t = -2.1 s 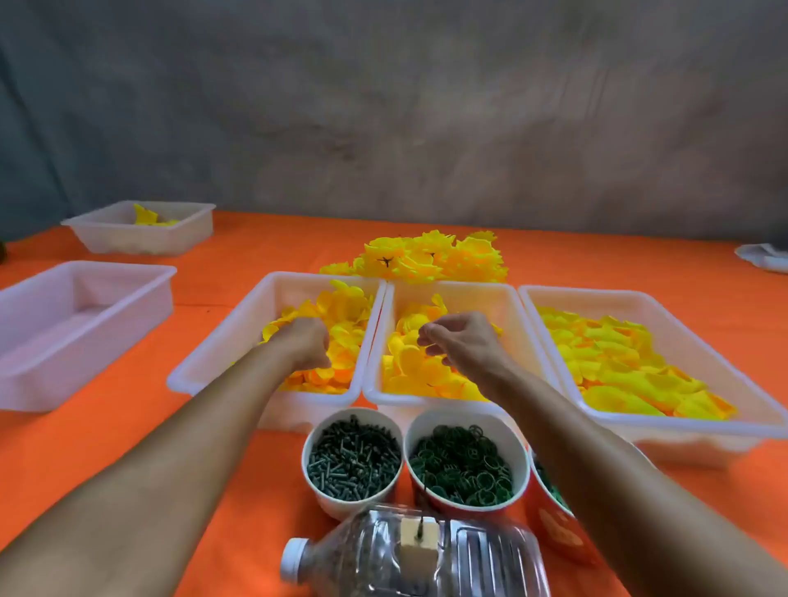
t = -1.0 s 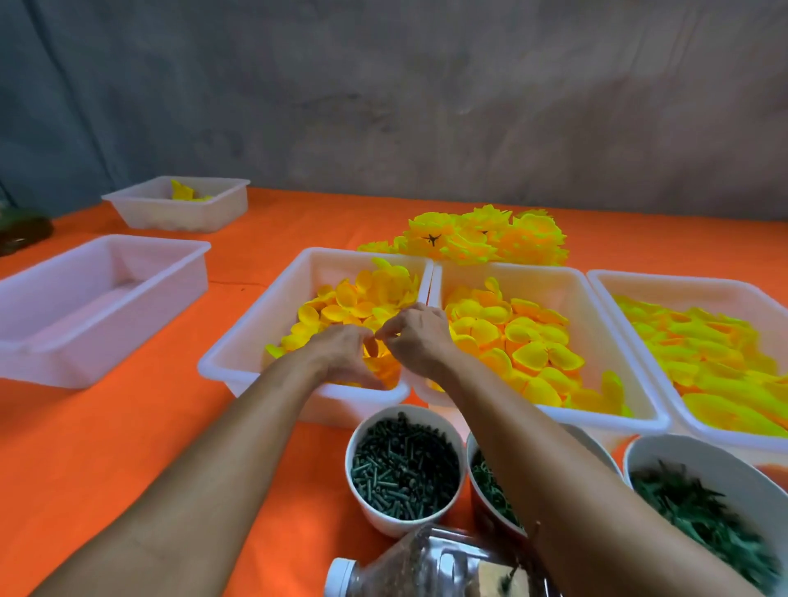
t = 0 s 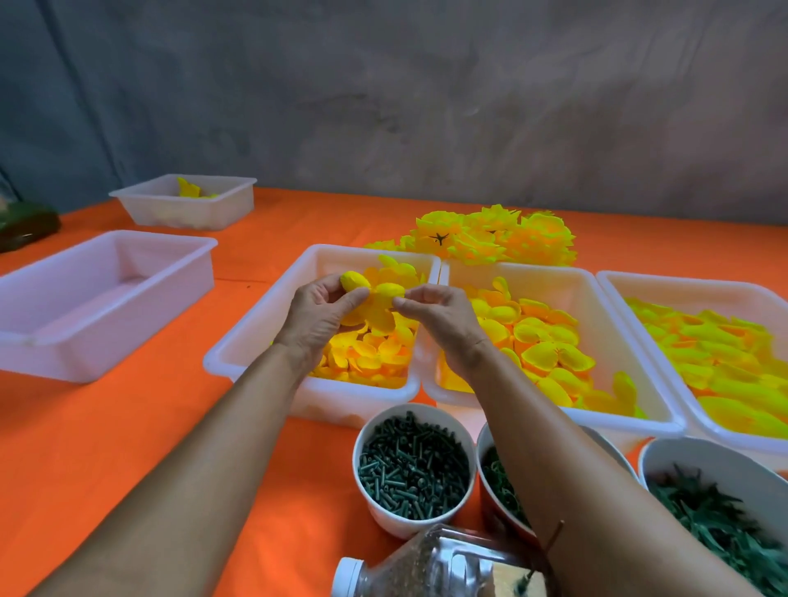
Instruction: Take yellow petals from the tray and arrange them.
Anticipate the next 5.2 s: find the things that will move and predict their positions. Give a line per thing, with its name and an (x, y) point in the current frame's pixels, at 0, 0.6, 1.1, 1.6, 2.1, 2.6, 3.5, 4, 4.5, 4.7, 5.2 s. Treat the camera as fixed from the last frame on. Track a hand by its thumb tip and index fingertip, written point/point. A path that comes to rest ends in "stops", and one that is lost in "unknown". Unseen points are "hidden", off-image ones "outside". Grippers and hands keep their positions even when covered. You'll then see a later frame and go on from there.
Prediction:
small yellow four-lobed petal: (372, 299) (383, 311) (388, 316) (391, 316) (380, 293) (377, 297) (348, 298) (364, 282) (386, 297) (380, 297) (385, 323)
small yellow four-lobed petal: hidden hidden hidden hidden hidden (410, 281) (395, 303) (384, 355) (384, 355) (384, 355) hidden
left hand: (367, 292)/(369, 287) (380, 320)/(380, 315) (381, 318)/(376, 296) (385, 313)/(381, 328) (365, 304)/(368, 308) (355, 300)/(359, 306) (344, 289)/(342, 298) (355, 285)/(359, 285) (374, 303)/(372, 296) (368, 299)/(366, 296) (368, 323)/(364, 326)
right hand: (391, 302)/(395, 303) (387, 307)/(397, 321) (384, 317)/(403, 320) (376, 323)/(396, 321) (398, 293)/(401, 296) (417, 283)/(417, 288) (396, 301)/(401, 294) (371, 311)/(382, 293) (392, 292)/(406, 305) (387, 291)/(408, 309) (500, 292)/(497, 289)

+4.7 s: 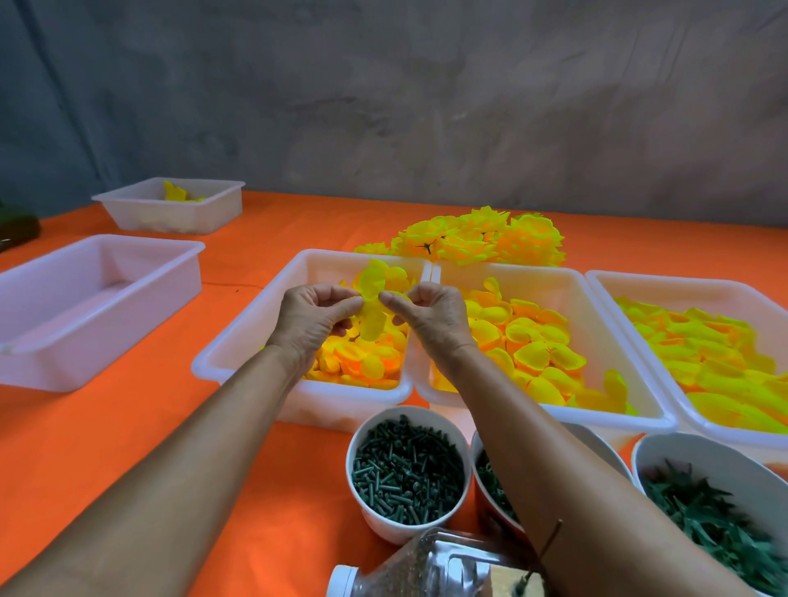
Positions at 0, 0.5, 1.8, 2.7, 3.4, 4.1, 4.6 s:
small yellow four-lobed petal: (372, 299) (377, 325) hidden hidden hidden hidden hidden
medium yellow four-lobed petal: hidden hidden (493, 321) (495, 317) (486, 334) (495, 338) (491, 321)
left hand: (360, 301)/(358, 298) (360, 325)/(356, 328) (481, 323)/(480, 313) (492, 308)/(486, 303) (485, 318)/(483, 304) (508, 334)/(501, 320) (478, 301)/(479, 307)
right hand: (379, 292)/(400, 311) (492, 293)/(489, 290) (506, 316)/(506, 321) (502, 315)/(501, 320) (502, 323)/(513, 331) (501, 308)/(518, 325) (506, 294)/(512, 314)

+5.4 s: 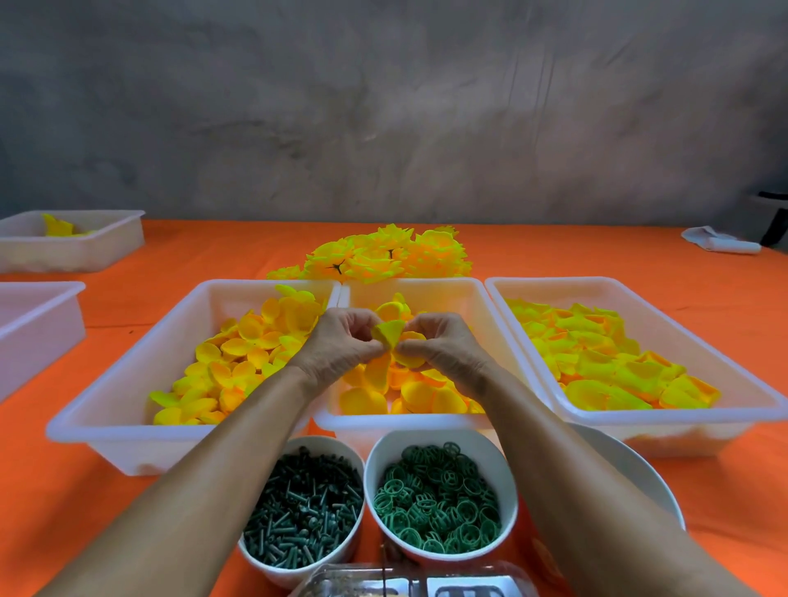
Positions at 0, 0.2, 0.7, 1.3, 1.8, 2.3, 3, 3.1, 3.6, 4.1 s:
medium yellow four-lobed petal: hidden hidden (377, 322) (380, 335) (381, 324) (387, 332) (395, 362) (395, 367) (386, 363) (372, 386)
medium yellow four-lobed petal: (394, 338) (396, 335) (406, 336) (399, 320) (413, 315) (443, 330) (443, 330) (444, 332) (440, 326) (409, 351)
left hand: (390, 344)/(391, 337) (399, 342)/(381, 344) (377, 331)/(375, 328) (384, 326)/(375, 332) (378, 327)/(370, 328) (377, 323)/(370, 325) (397, 351)/(390, 354) (389, 346)/(388, 355) (373, 344)/(390, 354) (405, 339)/(400, 337)
right hand: (395, 348)/(395, 342) (391, 344)/(398, 346) (403, 341)/(401, 334) (394, 324)/(395, 331) (422, 326)/(420, 329) (450, 323)/(443, 323) (441, 319)/(441, 319) (440, 320)/(444, 322) (447, 324)/(443, 326) (419, 352)/(422, 344)

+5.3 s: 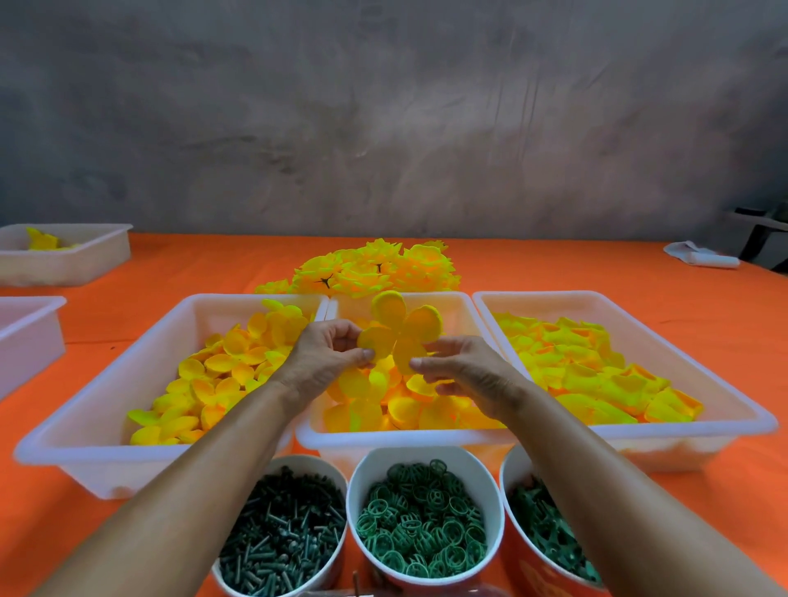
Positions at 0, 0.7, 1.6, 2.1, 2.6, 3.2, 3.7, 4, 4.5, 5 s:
medium yellow four-lobed petal: (399, 331) (393, 351) (398, 352) (411, 362) (398, 338) (401, 348) (393, 336) stops
left hand: (374, 355)/(373, 346) (387, 348)/(388, 344) (378, 352)/(378, 340) (391, 353)/(378, 351) (399, 344)/(393, 349) (398, 358)/(397, 347) (398, 344)/(394, 351) (402, 351)/(402, 344) (400, 362)/(396, 359) (393, 354)/(381, 351)
right hand: (407, 361)/(414, 351) (404, 361)/(416, 372) (416, 339)/(408, 344) (413, 341)/(429, 358) (411, 355)/(400, 332) (404, 351)/(411, 357) (402, 345)/(408, 351) (420, 333)/(418, 343) (397, 358)/(403, 352) (431, 331)/(433, 329)

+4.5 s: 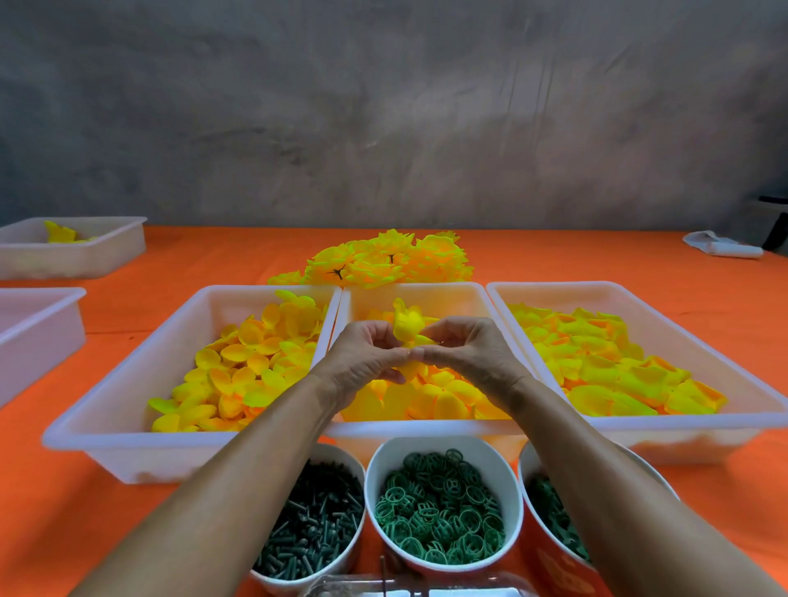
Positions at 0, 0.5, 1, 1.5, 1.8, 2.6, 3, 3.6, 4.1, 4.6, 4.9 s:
medium yellow four-lobed petal: (409, 331) (408, 328) (401, 317) (390, 299) (387, 297) (383, 304) (393, 306) (409, 353) (410, 347) hidden hidden
medium yellow four-lobed petal: hidden (435, 318) (460, 327) (452, 328) (449, 335) (420, 363) (424, 367) hidden hidden hidden hidden
left hand: (415, 353)/(410, 349) (407, 345)/(395, 342) (398, 327)/(383, 324) (386, 313)/(376, 311) (381, 311)/(372, 307) (375, 309)/(375, 303) (377, 316)/(380, 305) (399, 343)/(390, 329) (409, 349)/(393, 313) (478, 321)/(471, 309) (488, 337)/(483, 336)
right hand: (412, 349)/(418, 342) (446, 322)/(448, 320) (453, 318)/(449, 318) (443, 322)/(447, 339) (440, 328)/(439, 338) (407, 372)/(415, 366) (425, 361)/(426, 358) (421, 352)/(426, 348) (481, 329)/(479, 329) (575, 362)/(560, 340) (578, 361)/(566, 339)

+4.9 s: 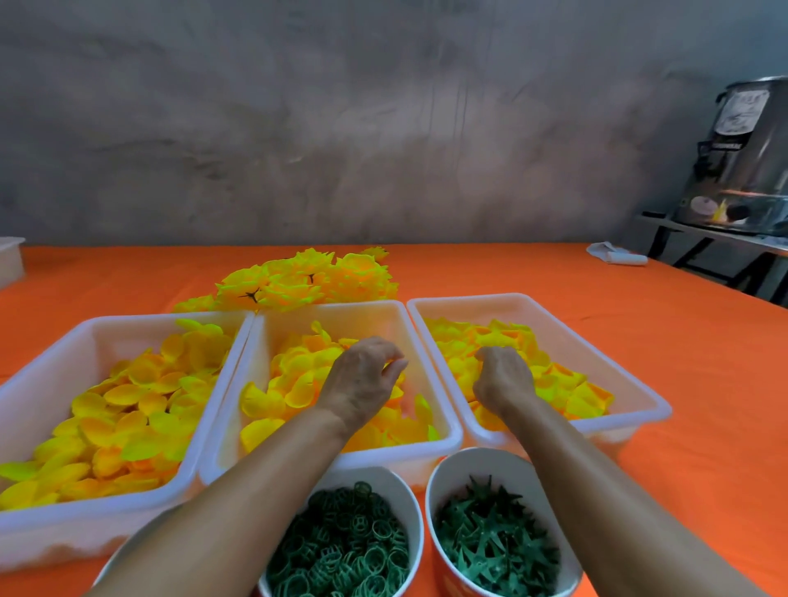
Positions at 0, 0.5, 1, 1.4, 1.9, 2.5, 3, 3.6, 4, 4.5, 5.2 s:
large yellow fabric petal: hidden hidden hidden (514, 372) (496, 362) (451, 350) (452, 342) (443, 361) (436, 348) (451, 331) (465, 331)
left hand: (402, 357)/(398, 356) (397, 352)/(390, 359) (398, 356)/(386, 366) (402, 357)/(391, 367) (407, 349)/(398, 360) (435, 346)/(435, 336) (434, 344)/(428, 337) (430, 346)/(433, 354) (425, 339)/(433, 347) (422, 340)/(423, 341) (420, 336)/(419, 344)
right hand: (490, 374)/(480, 352) (501, 370)/(504, 356) (494, 379)/(507, 357) (512, 376)/(518, 362) (491, 342)/(494, 329) (456, 329)/(455, 319) (458, 330)/(468, 337) (423, 369)/(447, 363) (430, 362)/(437, 360) (483, 326)/(483, 327) (532, 322)/(532, 348)

